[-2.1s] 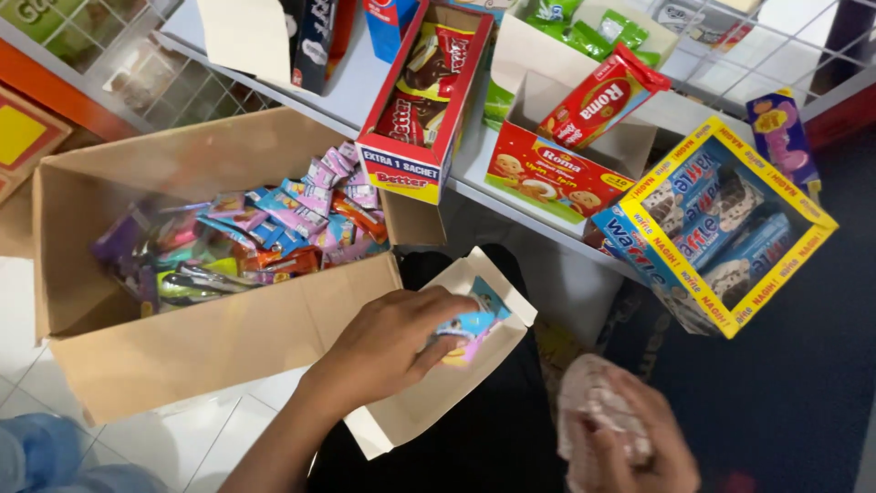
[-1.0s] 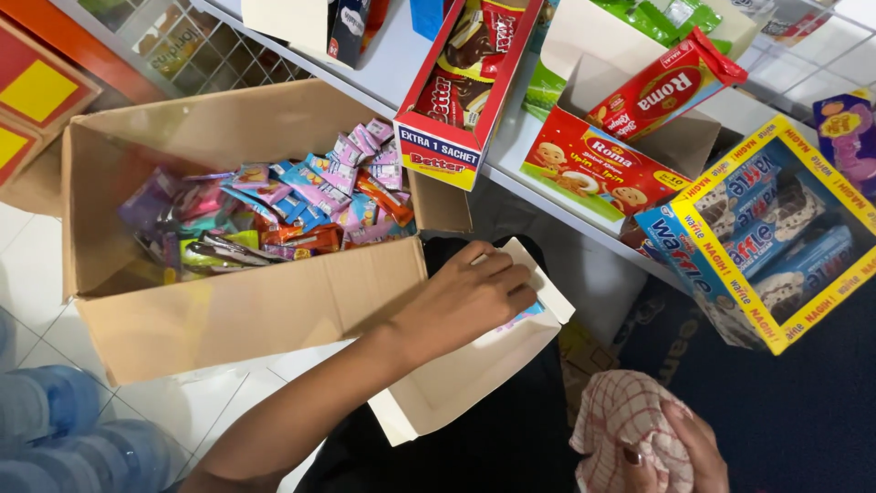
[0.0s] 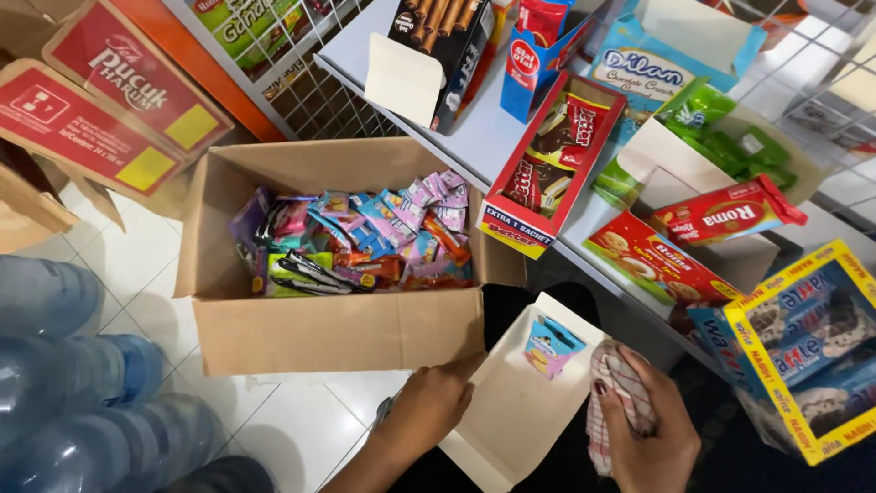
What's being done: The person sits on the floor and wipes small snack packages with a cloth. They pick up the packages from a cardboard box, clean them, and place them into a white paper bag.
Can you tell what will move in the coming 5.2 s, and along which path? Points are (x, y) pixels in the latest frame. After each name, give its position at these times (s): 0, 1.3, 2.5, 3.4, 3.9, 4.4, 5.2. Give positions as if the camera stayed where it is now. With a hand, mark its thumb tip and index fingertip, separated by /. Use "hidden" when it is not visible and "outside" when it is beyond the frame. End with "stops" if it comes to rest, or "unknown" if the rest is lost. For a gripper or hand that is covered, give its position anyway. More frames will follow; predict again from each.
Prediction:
red and white checkered cloth: (616, 404) (608, 394) (675, 448) (573, 322) (575, 334) (553, 324) (517, 375)
blue and pink biscuit packet: hidden hidden hidden (490, 350) (497, 357) (491, 356) (465, 337)
left hand: (471, 388)/(481, 355) (467, 417)/(481, 399) (401, 236)/(398, 232) (441, 364)/(468, 354) (448, 369)/(456, 373) (450, 345)/(496, 310) (409, 341)/(454, 299)
right hand: (606, 389)/(628, 355) (608, 392)/(626, 358) (681, 454)/(714, 429) (550, 350)/(569, 313) (555, 360)/(575, 317) (539, 353)/(551, 308) (504, 395)/(518, 351)

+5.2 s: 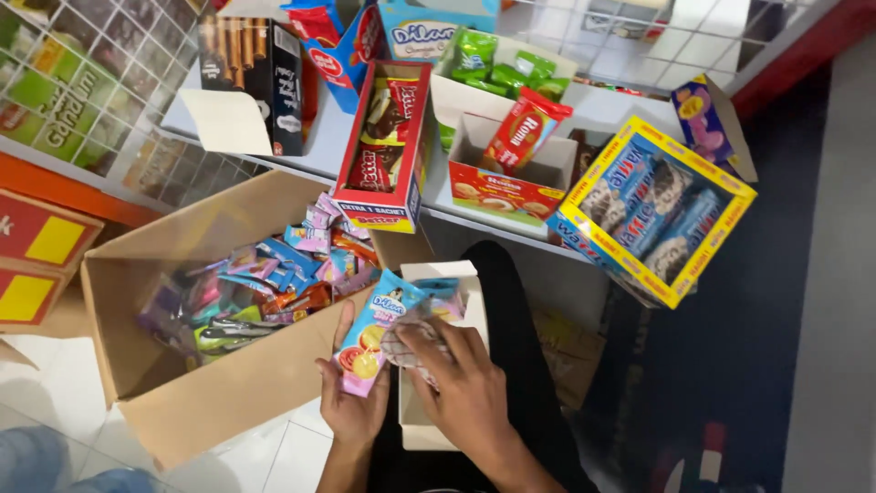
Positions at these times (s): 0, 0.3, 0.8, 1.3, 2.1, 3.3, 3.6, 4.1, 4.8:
red and white checkered cloth: (415, 346) (425, 353) (433, 345) (432, 309) (406, 356) (437, 307) (487, 314) (457, 321) (382, 373)
blue and pink biscuit packet: (374, 333) (396, 343) (410, 353) (406, 329) (399, 305) (395, 334) (401, 358) (424, 271) (377, 343)
left hand: (316, 357)/(355, 304) (341, 359)/(377, 309) (357, 363)/(397, 321) (350, 355)/(393, 292) (334, 333)/(377, 282) (343, 357)/(390, 298) (312, 362)/(398, 319) (330, 329)/(342, 293) (344, 342)/(384, 302)
right hand: (413, 369)/(405, 326) (419, 378)/(412, 335) (437, 372)/(420, 333) (434, 354)/(415, 312) (420, 374)/(397, 342) (439, 337)/(423, 300) (481, 316)/(474, 271) (451, 338)/(451, 295) (400, 387)/(375, 361)

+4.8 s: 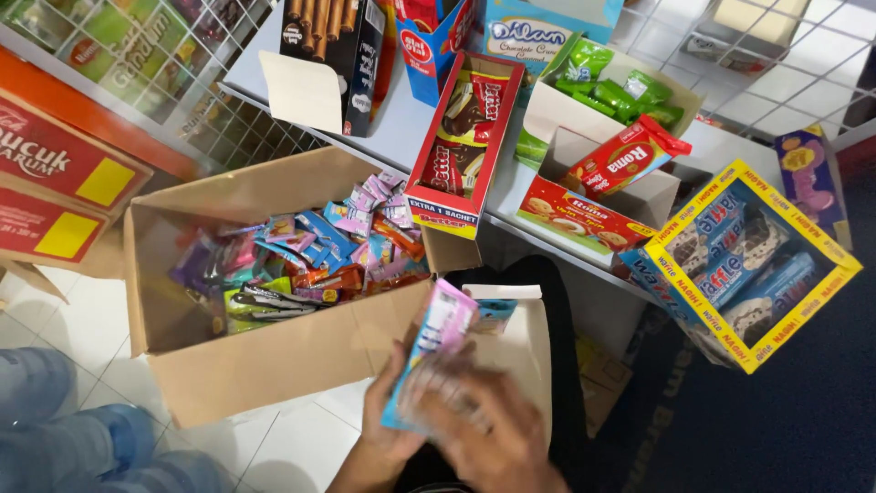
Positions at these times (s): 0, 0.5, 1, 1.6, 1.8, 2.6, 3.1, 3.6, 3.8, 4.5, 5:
red and white checkered cloth: (441, 392) (461, 378) (526, 364) (497, 351) (447, 412) (517, 329) (464, 403) (532, 337) (510, 356) (480, 371) (619, 386)
blue and pink biscuit packet: (430, 353) (441, 362) (475, 390) (455, 371) (427, 341) (462, 378) (441, 342) (465, 376) (458, 369) (429, 326) (489, 357)
left hand: (399, 348)/(439, 309) (408, 354)/(453, 304) (457, 384)/(493, 324) (414, 356)/(466, 309) (398, 335)/(426, 295) (439, 368)/(462, 311) (379, 346)/(426, 292) (467, 384)/(476, 345) (451, 359)/(471, 340) (420, 330)/(439, 299) (499, 358)/(501, 337)
right hand: (455, 408)/(438, 380) (477, 401)/(466, 363) (507, 385)/(518, 351) (490, 377)/(491, 340) (452, 429)/(436, 401) (501, 356)/(501, 314) (459, 426)/(460, 384) (519, 369)/(521, 318) (503, 369)/(511, 325) (491, 399)/(471, 365) (609, 402)/(626, 365)

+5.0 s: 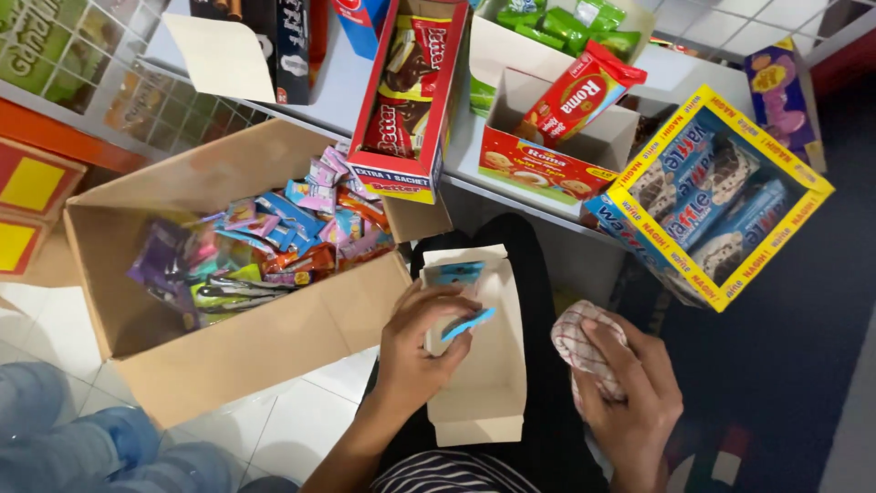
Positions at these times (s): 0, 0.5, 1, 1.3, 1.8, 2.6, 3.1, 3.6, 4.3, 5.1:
red and white checkered cloth: (589, 345) (570, 352) (566, 351) (557, 350) (521, 341) (519, 327) (453, 316) (477, 304) (405, 345) (523, 305)
blue and pink biscuit packet: (465, 325) (475, 306) (476, 292) (464, 292) stops
blue and pink biscuit packet: hidden hidden hidden hidden hidden (342, 171) (345, 274) (415, 298) (422, 293) (399, 321)
left hand: (465, 327)/(465, 306) (464, 317)/(471, 304) (456, 301)/(464, 287) (454, 298)/(449, 276) (320, 225)/(306, 210) (331, 188)/(323, 190) (283, 291)/(298, 269) (386, 293)/(419, 263) (348, 349)/(395, 266) (355, 341)/(371, 291)
right hand: (581, 362)/(594, 323) (559, 364)/(575, 327) (553, 362)/(570, 324) (545, 361)/(559, 322) (515, 352)/(519, 314) (515, 342)/(521, 301) (454, 338)/(454, 292) (463, 332)/(461, 287) (419, 363)/(393, 332) (518, 300)/(528, 257)

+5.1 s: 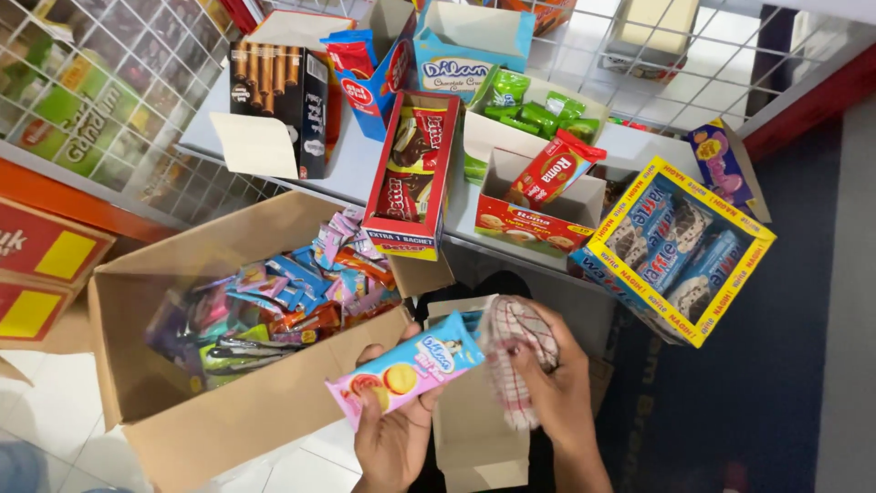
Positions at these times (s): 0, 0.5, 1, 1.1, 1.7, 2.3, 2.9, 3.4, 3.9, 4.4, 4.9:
red and white checkered cloth: (517, 351) (515, 391) (503, 333) (473, 343) (476, 351) (472, 395) (466, 347) (481, 407) (440, 429) (433, 448) (408, 437)
blue and pink biscuit packet: (407, 371) (444, 405) (436, 381) (437, 380) (455, 395) (395, 370) (451, 401) (394, 363) (395, 397) (386, 389) (375, 391)
left hand: (367, 392)/(380, 345) (342, 479)/(415, 397) (428, 375)/(452, 343) (419, 370)/(444, 339) (422, 372)/(453, 319) (365, 370)/(396, 311) (412, 395)/(443, 340) (333, 363)/(386, 325) (392, 353)/(397, 330) (356, 354)/(398, 327) (358, 366)/(404, 323)
right hand: (513, 346)/(518, 307) (510, 408)/(494, 355) (487, 350)/(493, 298) (475, 365)/(476, 313) (479, 384)/(467, 341) (474, 418)/(461, 372) (464, 375)/(455, 333) (488, 436)/(466, 407) (438, 453)/(420, 417) (438, 473)/(415, 442) (416, 462)/(390, 436)

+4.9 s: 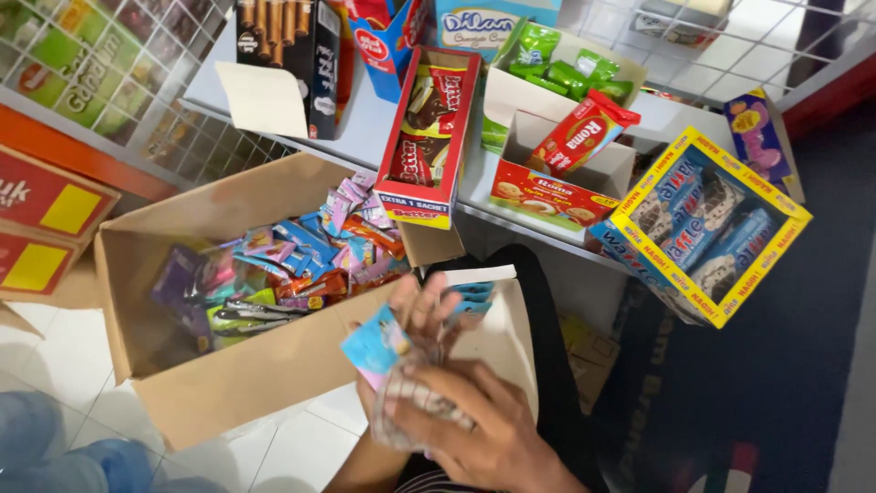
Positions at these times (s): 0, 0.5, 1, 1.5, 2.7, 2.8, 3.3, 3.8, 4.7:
red and white checkered cloth: (418, 404) (447, 395) (492, 398) (541, 335) (511, 341) (468, 372) (586, 340) (581, 349) (570, 349)
blue and pink biscuit packet: (383, 356) (391, 384) (408, 358) (442, 355) (442, 349) (443, 345) (446, 369) (460, 344) (480, 309)
left hand: (366, 330)/(414, 288) (364, 354)/(397, 338) (352, 332)/(363, 316) (395, 338)/(437, 306) (386, 361)/(428, 308) (401, 368)/(440, 315) (439, 373)/(444, 360) (476, 340)/(487, 335) (467, 316)/(480, 289)
right hand: (425, 428)/(400, 403) (444, 420)/(434, 374) (480, 407)/(481, 359) (523, 342)/(528, 298) (504, 365)/(504, 322) (475, 396)/(468, 357) (575, 346)/(594, 306) (568, 356)/(590, 316) (557, 355)/(578, 316)

